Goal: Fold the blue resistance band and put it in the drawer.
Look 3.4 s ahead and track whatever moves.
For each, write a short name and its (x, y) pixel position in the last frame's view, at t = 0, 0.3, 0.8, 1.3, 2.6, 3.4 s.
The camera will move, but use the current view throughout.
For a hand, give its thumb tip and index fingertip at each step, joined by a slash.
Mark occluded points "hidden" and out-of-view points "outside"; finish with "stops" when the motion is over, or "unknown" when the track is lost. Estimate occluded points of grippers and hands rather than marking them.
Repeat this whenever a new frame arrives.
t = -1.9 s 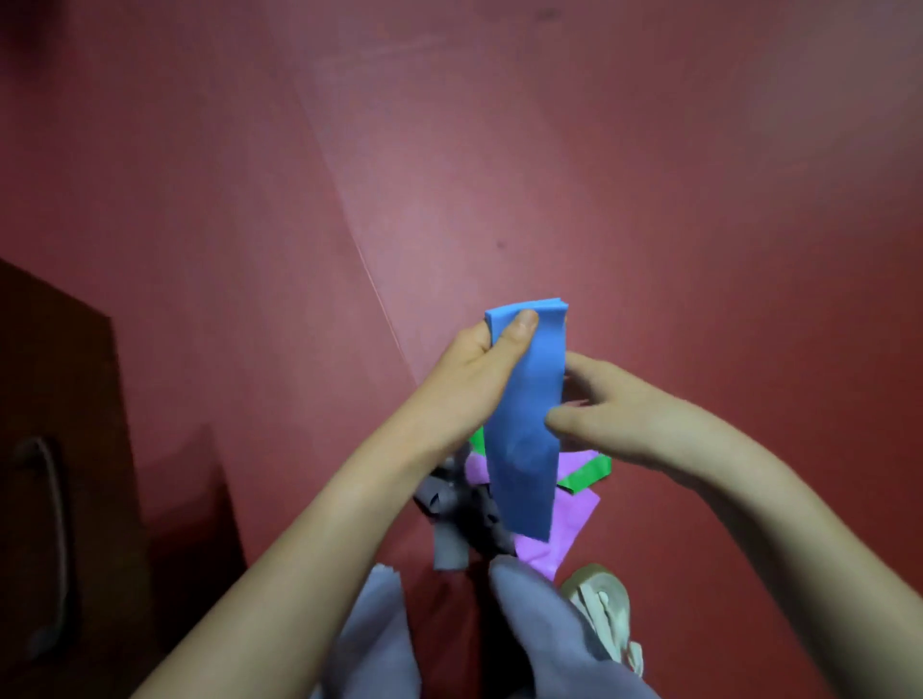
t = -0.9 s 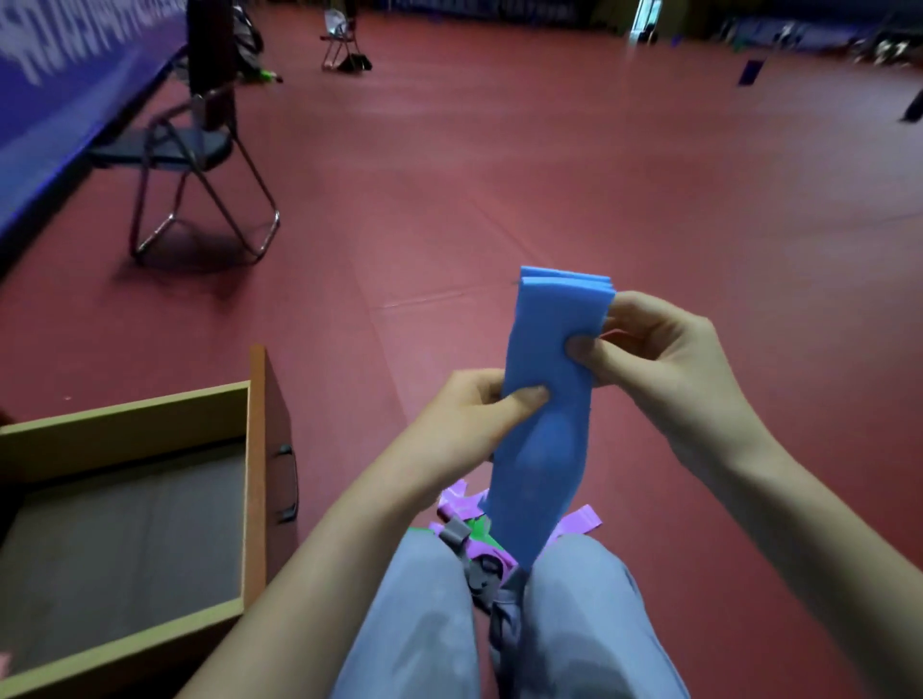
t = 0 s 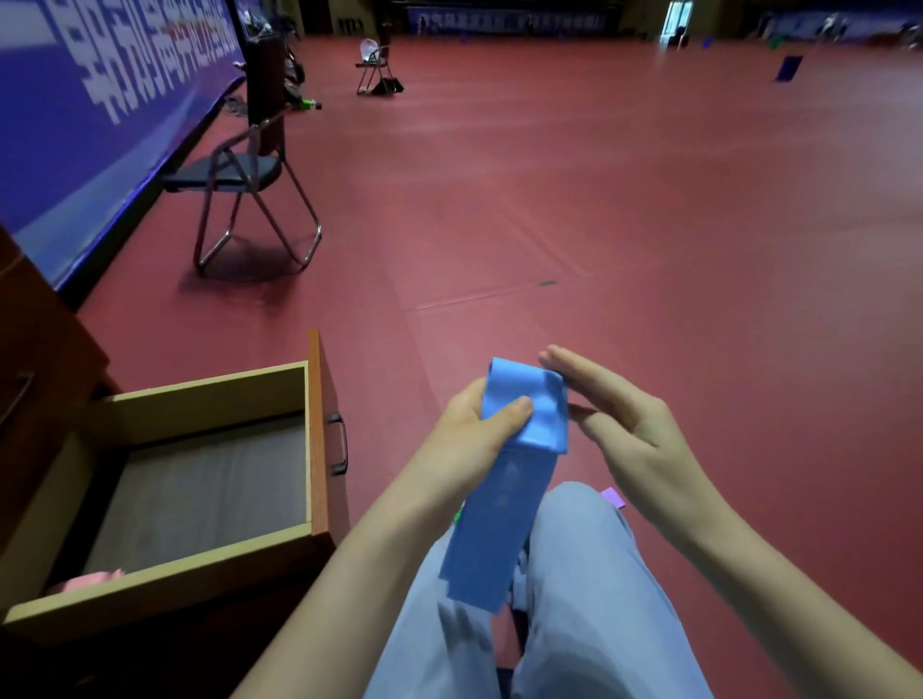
blue resistance band: (511, 468) (517, 456) (532, 460) (518, 505) (526, 472) (496, 522)
left hand: (532, 395)/(553, 381) (526, 404)/(541, 386) (517, 407)/(535, 434) (489, 399)/(540, 435) (507, 471)/(530, 478) (467, 476)/(520, 479)
right hand: (571, 412)/(537, 354) (526, 443)/(529, 378) (538, 408)/(553, 360) (545, 449)/(537, 431) (521, 453)/(519, 433) (530, 520)/(481, 512)

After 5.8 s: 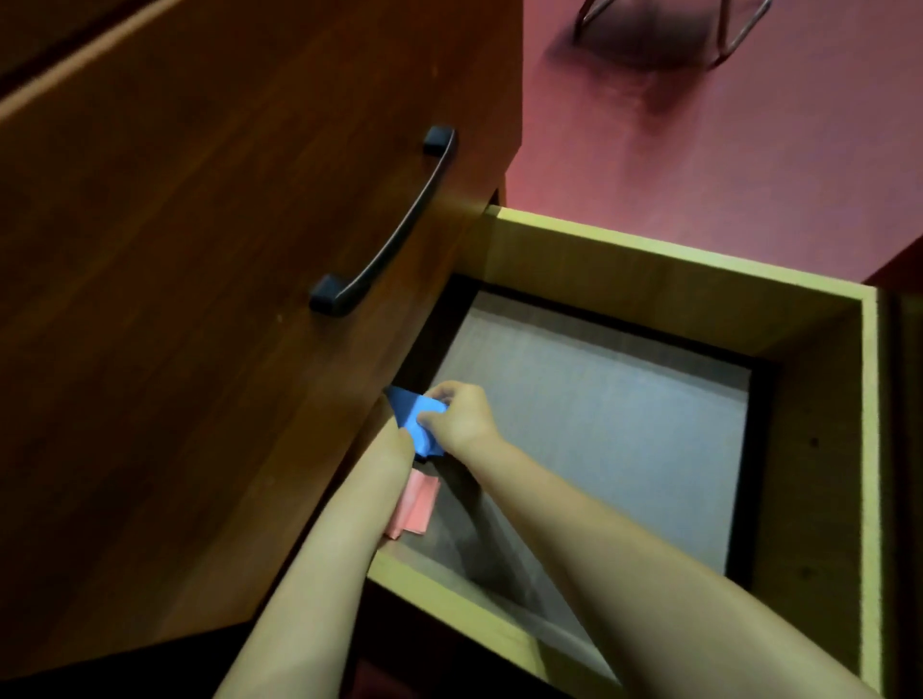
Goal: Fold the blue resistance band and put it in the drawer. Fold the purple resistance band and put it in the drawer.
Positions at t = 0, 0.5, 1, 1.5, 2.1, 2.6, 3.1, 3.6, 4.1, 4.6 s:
right hand: (425, 415)/(421, 404) (539, 435)/(521, 415) unknown

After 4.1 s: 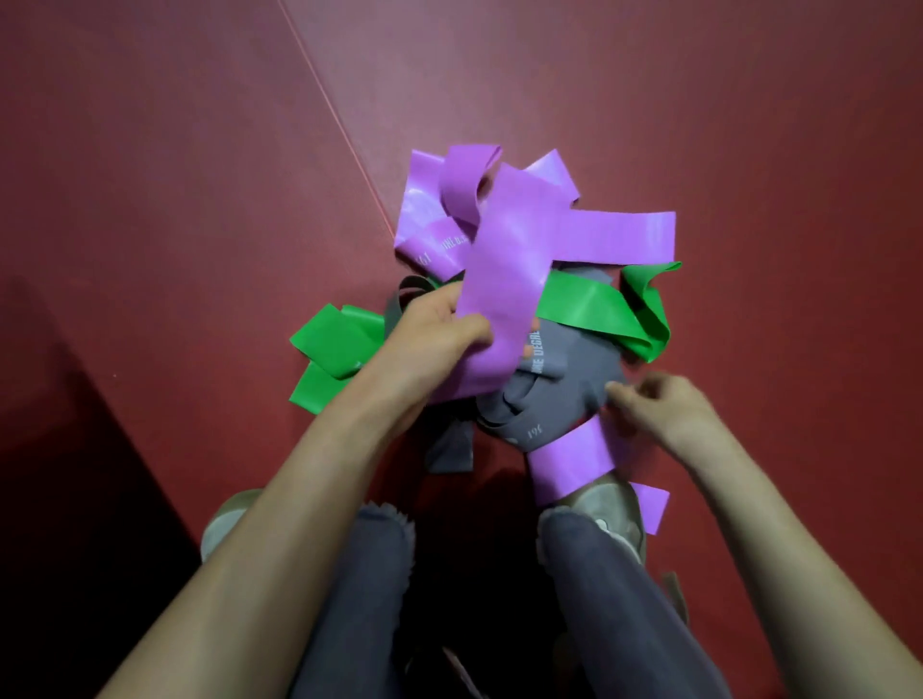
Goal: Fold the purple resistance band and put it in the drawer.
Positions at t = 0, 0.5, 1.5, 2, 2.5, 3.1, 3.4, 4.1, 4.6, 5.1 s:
purple resistance band: (505, 281) (488, 311) (502, 382) (490, 368) (498, 377) (483, 370) (486, 371) (495, 346) (466, 338) (436, 375)
purple resistance band: (577, 458) (573, 433) (595, 425) (593, 433) (678, 485) (602, 387) (553, 422) (544, 413) (470, 345) (433, 398)
left hand: (495, 345)/(516, 315) (513, 327)/(519, 292) (515, 377)/(533, 349) (503, 308)/(534, 327) (507, 325)/(532, 331) (487, 321)/(516, 322) (491, 330)/(522, 327) (556, 345)/(575, 325) (459, 255)/(514, 271) (429, 300)/(469, 308)
right hand: (602, 384)/(615, 408) (572, 399)/(575, 398) (607, 352)/(614, 359) (608, 351)/(611, 349) (732, 444)/(743, 444) (617, 349)/(674, 300) (563, 395)/(586, 330) (538, 359)/(578, 328) (506, 413)/(512, 432) (508, 264)/(494, 236)

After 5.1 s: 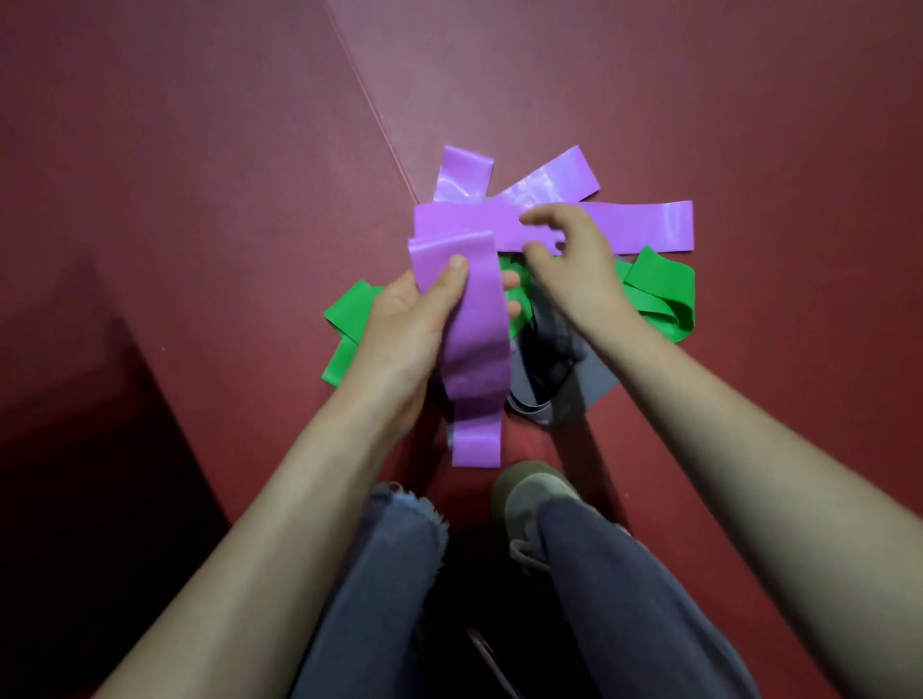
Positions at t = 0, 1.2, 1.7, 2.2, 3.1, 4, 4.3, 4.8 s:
purple resistance band: (470, 331) (456, 337) (460, 326) (444, 306) (437, 324) (419, 339) hidden hidden
purple resistance band: (548, 226) (487, 291) (460, 307) (448, 284) (436, 319) hidden hidden hidden
purple resistance band: (537, 186) (537, 186) (537, 186) (537, 186) (537, 186) (517, 216) hidden hidden
left hand: (467, 258)/(504, 263) (444, 256)/(466, 246) (437, 243)/(475, 255) (383, 218)/(436, 213) (395, 225)/(443, 230) (380, 225)/(459, 227) unknown
right hand: (534, 246)/(522, 222) (490, 252)/(496, 247) (457, 254)/(488, 266) (462, 324)/(503, 344) (502, 368)/(486, 351) (514, 138)/(503, 73) unknown

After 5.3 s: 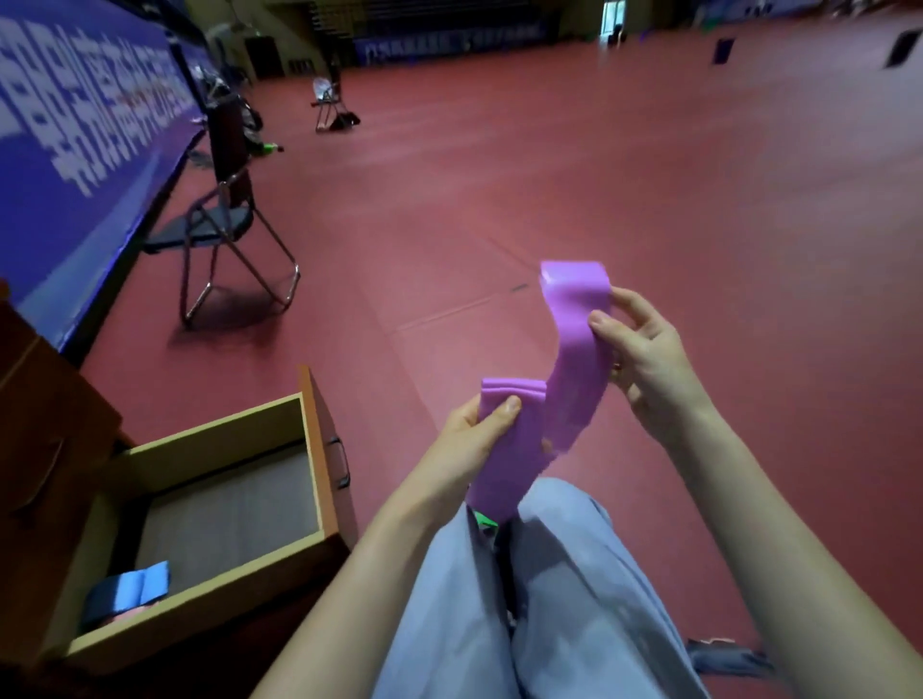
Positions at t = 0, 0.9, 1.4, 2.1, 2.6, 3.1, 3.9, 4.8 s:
purple resistance band: (508, 450) (506, 554) (497, 558) (466, 514) (481, 511) (494, 461) (507, 471) (504, 523)
purple resistance band: (580, 353) (506, 548) (495, 560) (471, 534) hidden hidden hidden hidden
left hand: (521, 400)/(542, 397) (487, 453)/(524, 469) (488, 446)/(515, 464) (439, 392)/(469, 396) (483, 414)/(510, 411) (491, 453)/(507, 437) (493, 462)/(503, 478) (482, 441)/(528, 467)
right hand: (584, 314)/(589, 295) (505, 503)/(502, 461) (500, 502)/(492, 455) (497, 550)/(501, 514) (492, 469)/(497, 444) (491, 406)/(495, 399) (531, 397)/(534, 392) (521, 470)/(507, 462)

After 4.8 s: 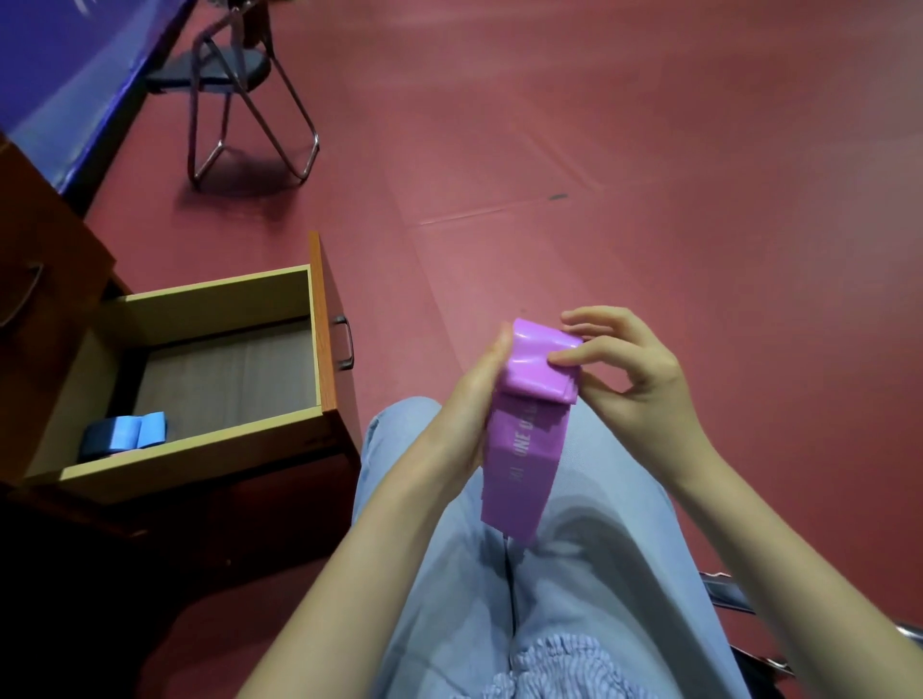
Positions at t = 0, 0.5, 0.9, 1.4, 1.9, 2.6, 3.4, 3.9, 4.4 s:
purple resistance band: (531, 418) (528, 390) (534, 388) (538, 422) (543, 435) (533, 403) (517, 440) (411, 395) (233, 366)
left hand: (522, 321)/(571, 361) (542, 335)/(540, 346) (557, 336)/(543, 325) (472, 318)/(556, 364) (524, 383)/(539, 397) (508, 360)/(545, 388) (512, 376)/(538, 401) (370, 356)/(409, 368) (191, 361)/(210, 362)
right hand: (561, 363)/(547, 351) (537, 371)/(522, 373) (536, 357)/(530, 342) (548, 350)/(536, 331) (551, 392)/(539, 341) (533, 373)/(532, 338) (572, 463)/(527, 422) (424, 401)/(397, 391) (238, 359)/(232, 368)

